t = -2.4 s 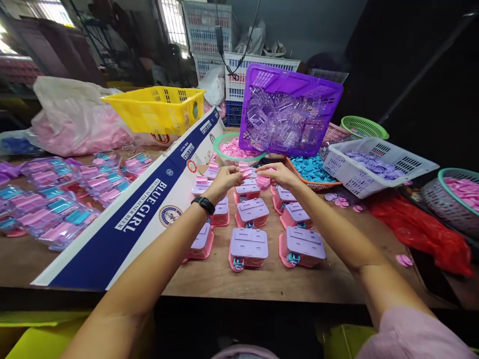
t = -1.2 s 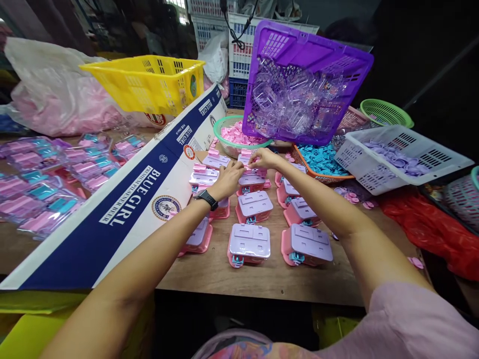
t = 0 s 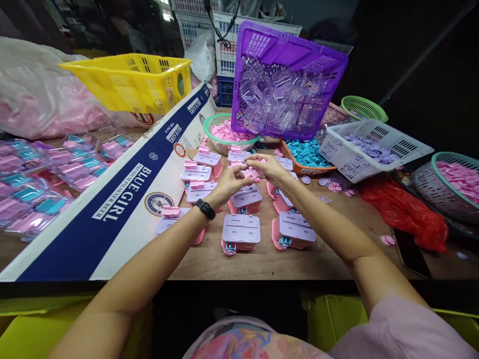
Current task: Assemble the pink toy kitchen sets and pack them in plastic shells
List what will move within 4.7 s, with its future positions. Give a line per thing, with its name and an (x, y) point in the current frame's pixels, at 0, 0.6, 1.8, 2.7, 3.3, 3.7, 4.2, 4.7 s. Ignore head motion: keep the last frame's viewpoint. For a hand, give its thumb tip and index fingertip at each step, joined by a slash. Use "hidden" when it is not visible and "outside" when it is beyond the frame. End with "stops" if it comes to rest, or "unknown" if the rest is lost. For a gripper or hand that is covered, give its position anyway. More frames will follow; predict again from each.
pink plastic flap: (250, 174) (237, 185) (232, 185) (232, 187) (231, 189) (231, 189) (231, 189) hidden
pink plastic flap: hidden hidden hidden (251, 206) (235, 215) (239, 215) (239, 220) hidden
left hand: (254, 178)/(251, 169) (229, 190)/(235, 180) (220, 199)/(236, 190) (252, 212)/(247, 209) (219, 231)/(232, 218) (222, 236)/(239, 218) (221, 234)/(236, 220) (254, 202)/(255, 195)
right hand: (243, 161)/(244, 162) (237, 185)/(243, 186) (232, 182)/(235, 185) (250, 180)/(238, 197) (237, 213)/(240, 215) (239, 214)/(244, 216) (239, 215)/(242, 221) (256, 191)/(251, 185)

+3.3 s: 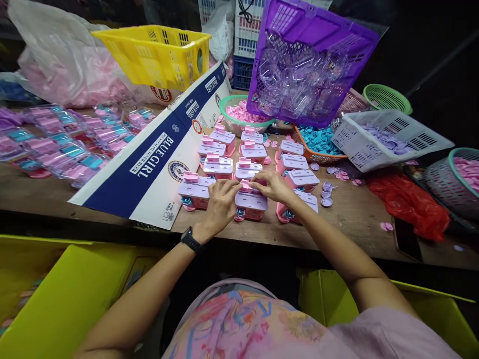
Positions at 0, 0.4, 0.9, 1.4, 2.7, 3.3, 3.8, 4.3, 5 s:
pink plastic flap: (246, 185) (249, 186) (249, 190) hidden (236, 187) stops
pink plastic flap: hidden hidden hidden (266, 168) (288, 137) stops
left hand: (232, 196)/(244, 187) (233, 202)/(249, 188) (232, 200)/(246, 190) (265, 172)/(267, 167) (278, 144)/(287, 141) (279, 144)/(286, 143) (270, 152)/(272, 149) (280, 152)/(276, 151) (282, 153)/(291, 154)
right hand: (248, 183)/(250, 186) (249, 185)/(254, 188) (250, 184)/(252, 191) (268, 164)/(264, 159) (290, 136)/(289, 140) (288, 137)/(285, 140) (294, 139)/(292, 135) (305, 147)/(300, 147) (293, 153)/(293, 154)

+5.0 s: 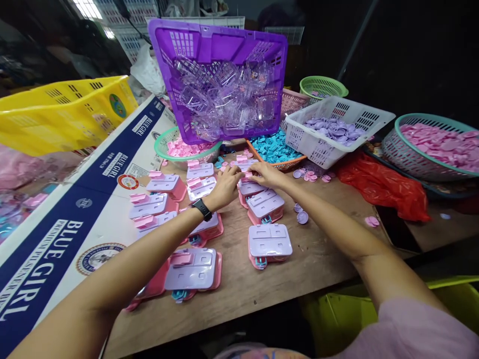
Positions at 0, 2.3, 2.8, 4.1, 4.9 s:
pink plastic flap: hidden hidden hidden (254, 171) (258, 196)
left hand: (234, 184)/(245, 179) (174, 147)/(166, 147) (173, 136)/(166, 136) (256, 183)/(252, 168) (248, 211)/(259, 198)
right hand: (247, 178)/(248, 178) (252, 175)/(249, 175) (228, 179)/(223, 180) (258, 174)/(258, 180) (260, 191)/(261, 196)

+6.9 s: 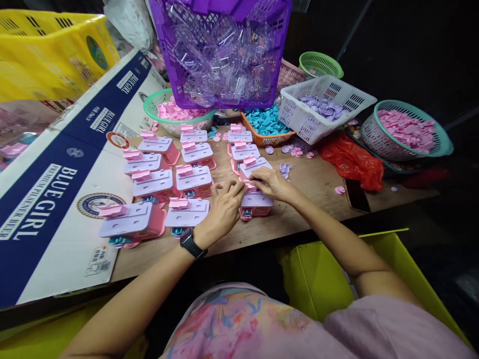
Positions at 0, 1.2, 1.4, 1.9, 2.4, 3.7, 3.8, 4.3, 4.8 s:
pink plastic flap: (250, 185) (237, 191) stops
blue plastic flap: hidden hidden hidden hidden hidden (134, 127) (139, 130) (143, 132) (138, 133)
left hand: (231, 204)/(249, 189) (205, 199)/(218, 195) (201, 194)/(213, 188) (200, 191)/(213, 184) (194, 149)/(200, 151) (137, 138)/(146, 136) (139, 145)/(153, 141) (146, 149)/(163, 146) (146, 147)/(156, 143)
right hand: (249, 184)/(248, 187) (248, 131)/(252, 117) (253, 135)/(255, 123) (251, 133)/(252, 122) (244, 109)/(247, 106) (161, 131)/(163, 132) stops

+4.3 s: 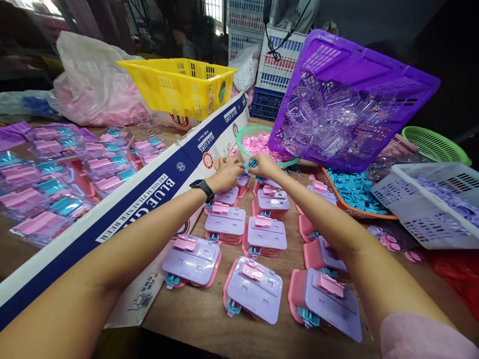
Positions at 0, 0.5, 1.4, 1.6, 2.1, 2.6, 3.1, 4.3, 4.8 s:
blue plastic flap: hidden hidden (248, 177) (230, 186) (232, 183) hidden hidden (231, 185) (231, 185)
blue plastic flap: hidden hidden hidden hidden hidden hidden (259, 200) (238, 212) (238, 210)
right hand: (251, 170)/(250, 169) (250, 170)/(252, 170) (239, 178)/(237, 178) (236, 182)/(235, 183) (233, 182)/(233, 181) (235, 184)/(240, 184) (248, 215)/(244, 184) (244, 209)/(245, 209) (242, 210)/(238, 205)

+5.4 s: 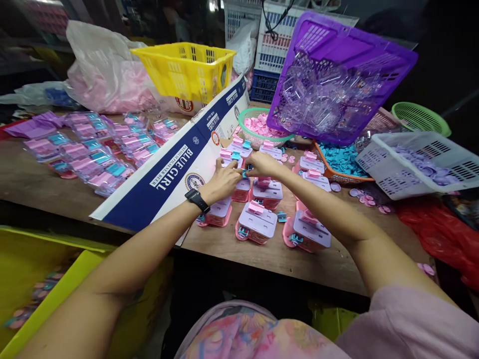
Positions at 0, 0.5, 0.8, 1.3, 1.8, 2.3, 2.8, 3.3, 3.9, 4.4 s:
blue plastic flap: hidden hidden hidden hidden (237, 181) (258, 194) (397, 142) (373, 154) (268, 193) (229, 193)
left hand: (230, 181)/(239, 186) (230, 183)/(246, 180) (230, 184)/(246, 180) (233, 181)/(246, 177) (238, 186)/(236, 175) (240, 197)/(235, 177) (243, 202)/(242, 199) (254, 201)/(251, 196) (273, 203)/(267, 193) (202, 195)/(209, 192)

